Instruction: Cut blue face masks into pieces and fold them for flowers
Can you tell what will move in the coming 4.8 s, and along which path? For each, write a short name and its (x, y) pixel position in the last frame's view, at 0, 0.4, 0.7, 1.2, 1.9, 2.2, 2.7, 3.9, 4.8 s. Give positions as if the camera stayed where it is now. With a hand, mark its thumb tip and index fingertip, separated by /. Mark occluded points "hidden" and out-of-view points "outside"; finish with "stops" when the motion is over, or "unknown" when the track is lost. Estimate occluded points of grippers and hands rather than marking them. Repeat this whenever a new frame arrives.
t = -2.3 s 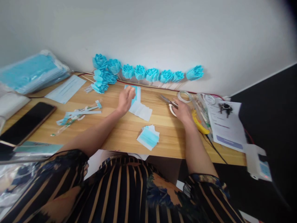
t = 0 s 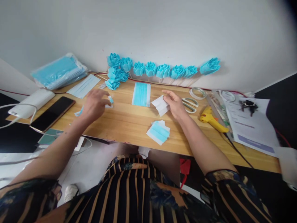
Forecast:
cut blue-and-white mask piece: (161, 105) (162, 105) (163, 105) (163, 103) (153, 92) (153, 95) (150, 97) (159, 99) (160, 99)
left hand: (104, 102)/(111, 106) (109, 92)/(107, 92) (98, 97)/(97, 102) (124, 102)/(126, 106) (147, 90)/(153, 88) (150, 95)/(155, 92) (146, 90)/(152, 91) (161, 102)/(162, 105) (160, 103)/(158, 104)
right hand: (162, 97)/(162, 92) (163, 96)/(162, 91) (164, 96)/(162, 91) (165, 94)/(163, 90) (168, 92)/(164, 82) (160, 104)/(154, 102) (154, 108)/(152, 111) (161, 102)/(162, 90) (162, 100)/(163, 102)

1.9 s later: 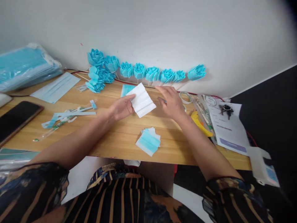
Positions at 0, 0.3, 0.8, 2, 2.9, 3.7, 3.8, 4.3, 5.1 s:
cut blue-and-white mask piece: (142, 100) (141, 104) (138, 107) (149, 109) (149, 110) (148, 106) (148, 107) (146, 111) (147, 109)
left hand: (135, 96)/(141, 92) (138, 100)/(143, 97) (134, 95)/(140, 95) (150, 111)/(151, 112) (149, 111)/(146, 111) (147, 106)/(143, 108) (147, 108)/(144, 109) (149, 110)/(147, 111) (146, 107)/(144, 110)
right hand: (158, 99)/(153, 88) (149, 111)/(143, 109) (143, 116)/(140, 119) (150, 109)/(151, 97) (152, 107)/(152, 109) (151, 106)/(152, 108) (153, 105)/(153, 108) (150, 109)/(153, 114) (150, 109)/(149, 102)

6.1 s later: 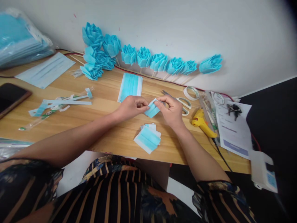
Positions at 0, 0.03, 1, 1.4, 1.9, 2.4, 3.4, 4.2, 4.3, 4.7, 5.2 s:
cut blue-and-white mask piece: (153, 108) (153, 108) (148, 96) (149, 96) (152, 100) (151, 101) (154, 106) (154, 104) (153, 103) (149, 100) (148, 97)
left hand: (149, 108)/(147, 111) (149, 107)/(148, 110) (149, 93)/(142, 95) (148, 93)/(143, 95) (152, 100)/(146, 98) (153, 100)/(148, 103) (149, 108)/(147, 112) (151, 103)/(147, 107) (150, 103)/(146, 106) (150, 98)/(142, 101) (149, 96)/(143, 98)
right hand: (155, 101)/(155, 103) (154, 101)/(154, 103) (154, 104)/(154, 91) (152, 105)/(152, 91) (154, 101)/(157, 105) (157, 99)/(155, 99) (158, 98)/(158, 100) (148, 105)/(151, 91) (149, 105)/(152, 90) (153, 105)/(153, 90) (150, 102)/(151, 90)

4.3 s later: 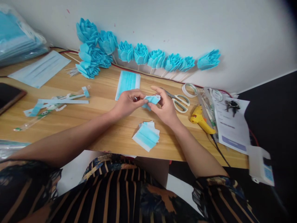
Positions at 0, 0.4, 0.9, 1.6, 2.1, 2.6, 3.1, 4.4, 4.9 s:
cut blue-and-white mask piece: (151, 101) (147, 97) (146, 94) (147, 96) (146, 95) (150, 103) (144, 93) (145, 97) (138, 87)
left hand: (148, 100)/(145, 104) (147, 95)/(140, 98) (147, 93)/(141, 95) (148, 94)/(139, 97) (146, 92)/(139, 95) (151, 103)/(146, 104) (148, 92)/(147, 94) (151, 99)/(147, 97) (143, 87)/(138, 88)
right hand: (147, 103)/(150, 88) (151, 102)/(151, 87) (148, 100)/(149, 88) (151, 95)/(153, 103) (148, 98)/(152, 104) (147, 101)/(148, 100) (148, 101)/(152, 83) (152, 100)/(151, 87) (179, 98)/(180, 92)

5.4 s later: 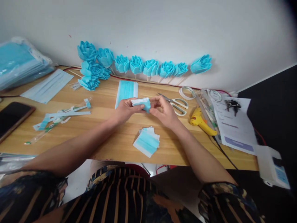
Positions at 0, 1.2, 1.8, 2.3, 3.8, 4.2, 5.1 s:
white-handled scissors: (174, 103) (174, 103) (168, 101) (160, 103) (152, 113) (151, 112) (151, 110)
cut blue-and-white mask piece: (142, 104) (136, 99) (128, 93) (126, 90) (125, 90) (128, 91) (130, 94)
left hand: (148, 106)/(144, 104) (141, 98)/(138, 98) (131, 91)/(128, 92) (127, 91)/(126, 90) (126, 89)/(126, 88) (130, 92)/(131, 90) (134, 93)/(132, 93)
right hand: (146, 108)/(148, 102) (153, 107)/(152, 109) (169, 105)/(169, 95) (175, 94)/(148, 100) (159, 107)/(140, 114) (158, 107)/(140, 114) (157, 103)/(140, 111)

